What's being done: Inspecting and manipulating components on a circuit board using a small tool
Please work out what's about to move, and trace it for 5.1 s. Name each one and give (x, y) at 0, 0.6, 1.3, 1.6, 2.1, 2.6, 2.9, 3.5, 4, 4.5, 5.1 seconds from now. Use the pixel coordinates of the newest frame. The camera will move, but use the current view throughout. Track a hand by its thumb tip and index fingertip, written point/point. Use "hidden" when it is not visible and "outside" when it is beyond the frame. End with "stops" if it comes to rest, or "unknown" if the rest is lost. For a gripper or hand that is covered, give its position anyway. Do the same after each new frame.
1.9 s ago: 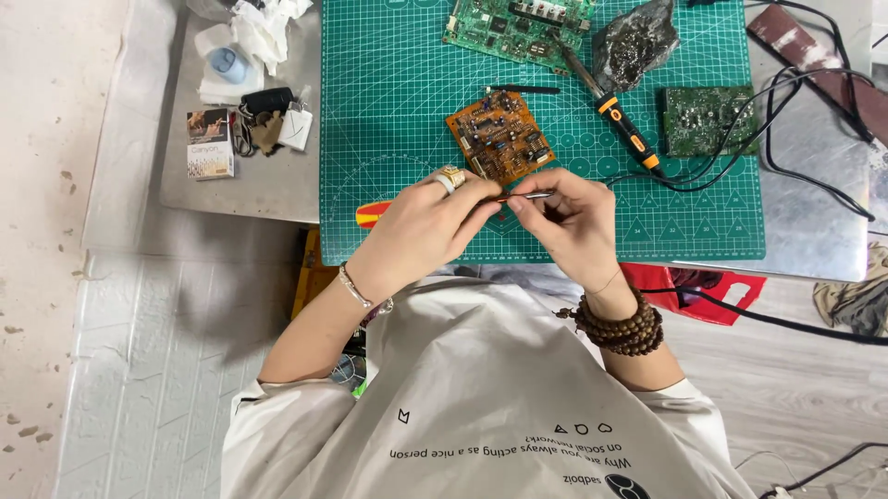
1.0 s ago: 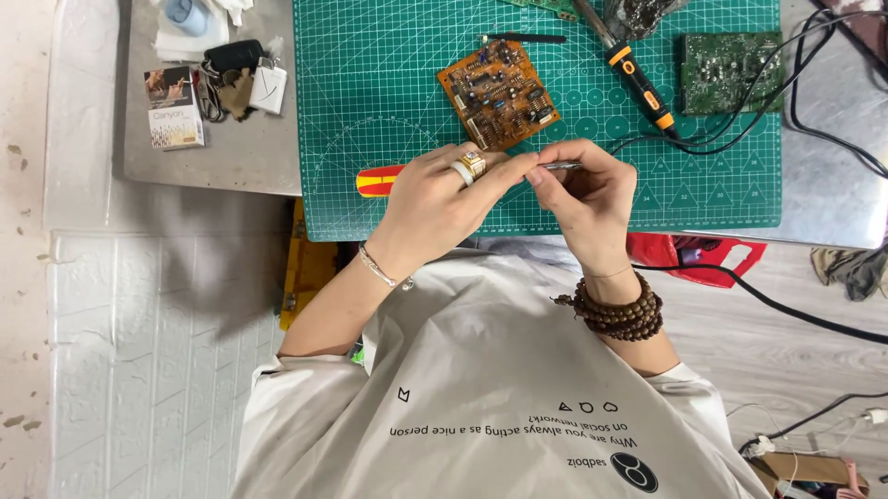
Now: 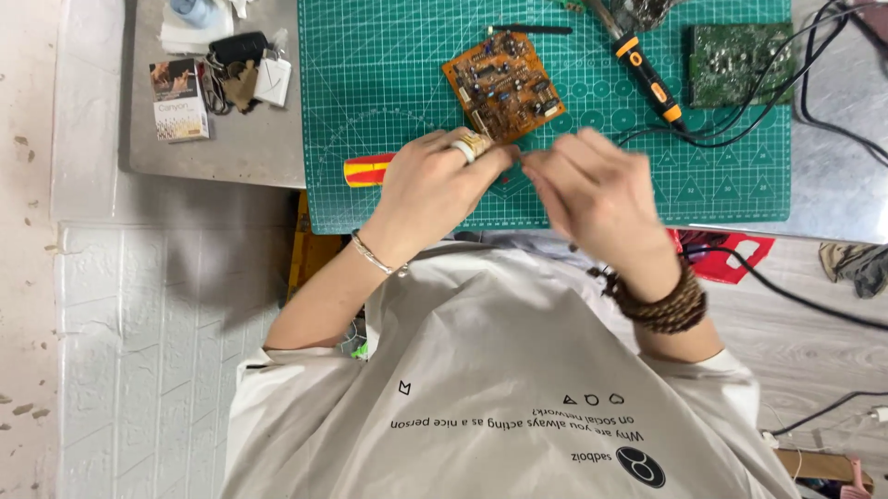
red and yellow screwdriver: (452, 164) (454, 192) (446, 188) (449, 200) (441, 203) (438, 197) (431, 191) stops
left hand: (499, 155)/(508, 158) (497, 190)/(529, 187) (495, 181)/(516, 186) (497, 200)/(530, 199) (484, 200)/(508, 200) (480, 197)/(504, 192) (472, 191)/(500, 184) (474, 183)/(499, 173) (466, 184)/(493, 172) (464, 191)/(491, 172) (461, 190)/(492, 174)
right hand: (531, 163)/(525, 168) (530, 171)/(524, 181) (540, 186)/(526, 193) (537, 176)/(521, 183) (534, 180)/(514, 178) (533, 191)/(506, 185) (520, 187)/(503, 191) (523, 179)/(506, 182) (522, 177)/(507, 180) (523, 180)/(507, 188) (523, 176)/(511, 193)

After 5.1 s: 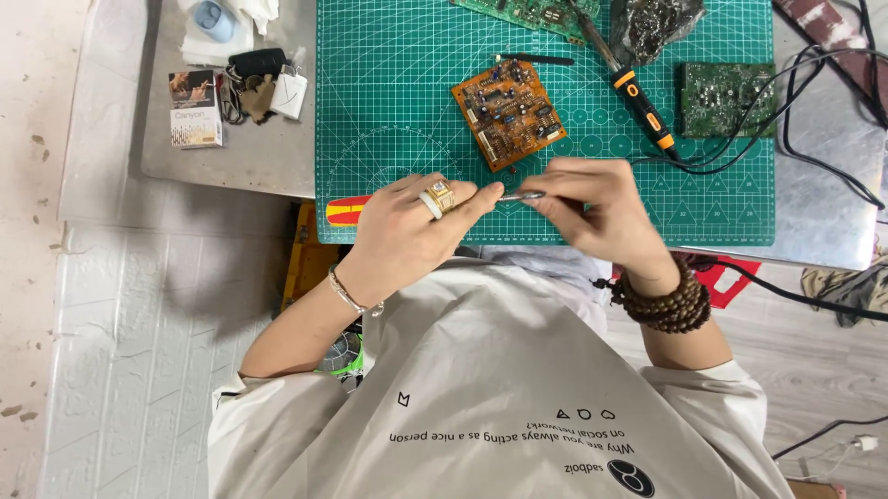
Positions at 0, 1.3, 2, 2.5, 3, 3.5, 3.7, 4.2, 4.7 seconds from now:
red and yellow screwdriver: (436, 204) (440, 210) (451, 205) (449, 202) (455, 202) (462, 203) (461, 203) (450, 183) (443, 211)
left hand: (470, 201)/(500, 187) (475, 200)/(512, 193) (489, 198)/(513, 190) (495, 195)/(508, 186) (494, 192)/(517, 185) (501, 196)/(519, 183) (500, 194)/(517, 183) (487, 171)/(505, 162) (491, 214)/(489, 219)
right hand: (529, 191)/(516, 206) (514, 204)/(513, 198) (515, 196)/(505, 202) (517, 191)/(515, 180) (511, 186)/(512, 178) (519, 185)/(521, 170) (521, 190)/(523, 172) (511, 180)/(505, 172) (518, 189)/(503, 192)

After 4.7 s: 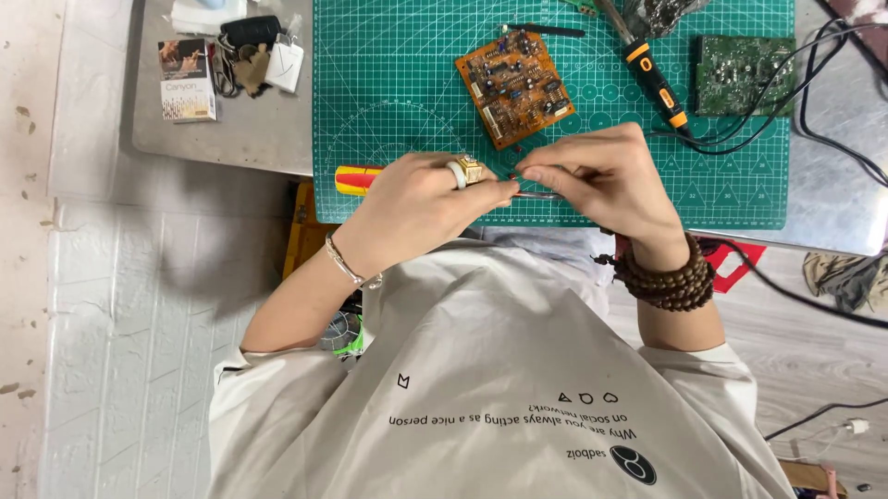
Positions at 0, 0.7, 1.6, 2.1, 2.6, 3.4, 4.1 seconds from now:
red and yellow screwdriver: (448, 189) (451, 177) (460, 178) (448, 162) (437, 159) (448, 195) (441, 209)
left hand: (498, 192)/(497, 198) (497, 176)/(506, 172) (491, 168)/(527, 167) (496, 159)/(514, 150) (490, 150)/(509, 138) (502, 196)/(515, 195) (500, 213)/(510, 193)
right hand: (527, 166)/(512, 170) (528, 183)/(521, 157) (520, 185)/(528, 171) (527, 179)/(518, 174) (528, 193)/(518, 192) (550, 184)/(543, 189) (536, 252)/(534, 246)

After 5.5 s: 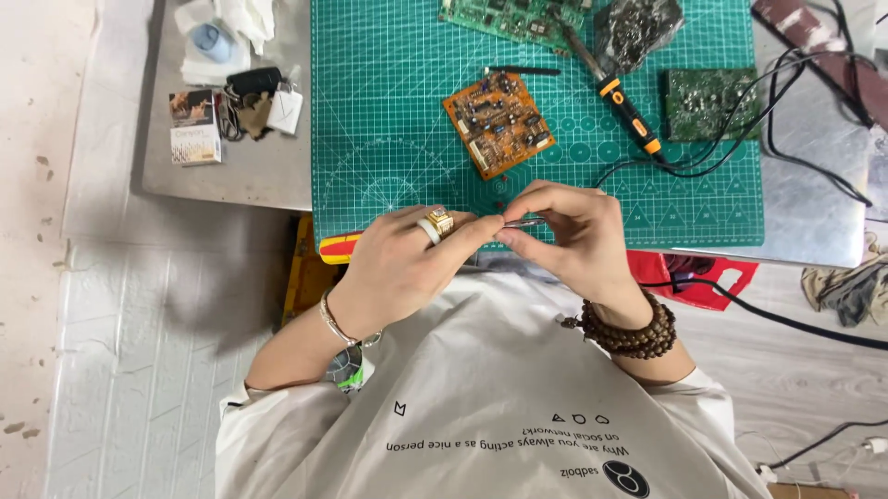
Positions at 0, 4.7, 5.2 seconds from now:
red and yellow screwdriver: (431, 234) (338, 199) (397, 171)
left hand: (470, 226)/(503, 220) (373, 192)/(379, 181) (435, 155)/(440, 145)
right hand: (498, 234)/(502, 221) outside (486, 177)/(459, 134)

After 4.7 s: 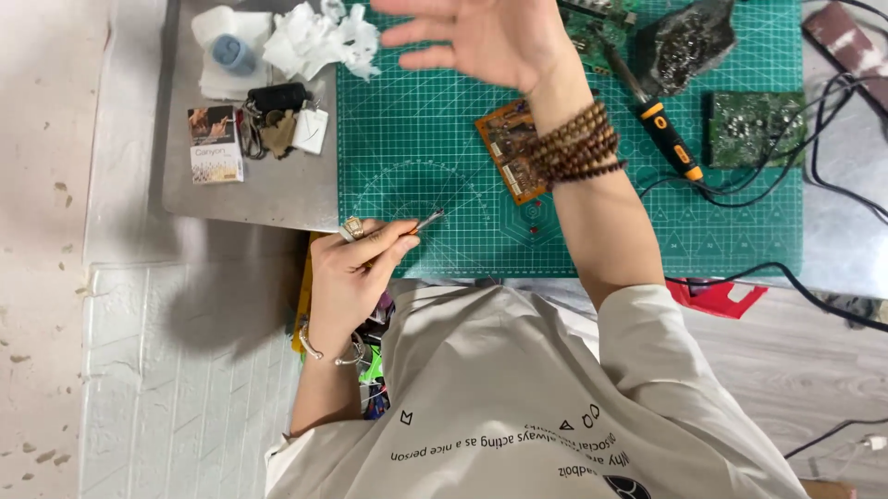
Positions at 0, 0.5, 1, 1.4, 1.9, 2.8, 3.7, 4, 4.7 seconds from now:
red and yellow screwdriver: (372, 248) (435, 228) (468, 239) (488, 253) (464, 236) (471, 239) (480, 247) (489, 263) (497, 251)
left hand: (407, 239)/(413, 229) (473, 209)/(481, 202) (520, 231)/(519, 231) (540, 253)/(557, 244) (505, 228)/(525, 218) (522, 224)/(532, 218) (531, 248)/(539, 237) (536, 265)/(548, 258) (536, 251)/(558, 244)
right hand: outside (526, 234)/(500, 191) (563, 252)/(549, 247) (560, 243)/(545, 245) (588, 278)/(578, 268) (563, 242)/(600, 183) (558, 239)/(535, 239) (579, 236)/(553, 231) (602, 227)/(577, 230)

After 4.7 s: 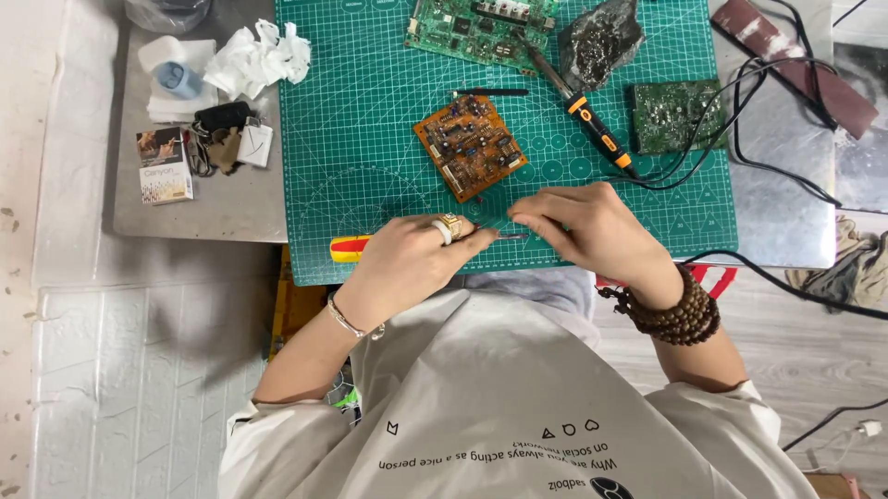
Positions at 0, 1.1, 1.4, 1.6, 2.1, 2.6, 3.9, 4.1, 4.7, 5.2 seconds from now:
red and yellow screwdriver: (427, 243) (412, 229) (418, 243) (418, 242) (411, 240) (409, 231) (433, 242) (430, 242) (427, 247) (417, 253)
left hand: (464, 239)/(486, 232) (455, 222)/(474, 214) (461, 238)/(481, 232) (456, 239)/(478, 233) (448, 234)/(473, 225) (441, 222)/(465, 212) (465, 234)/(503, 218) (464, 237)/(504, 219) (461, 240)/(501, 224) (459, 238)/(490, 229)
right hand: (521, 210)/(497, 214) (508, 232)/(489, 228) (521, 215)/(501, 214) (511, 215)/(490, 217) (514, 221)/(492, 223) (500, 226)/(484, 226) (504, 225)/(509, 242) (505, 224)/(508, 248) (499, 238)/(497, 225) (484, 242)/(483, 236)

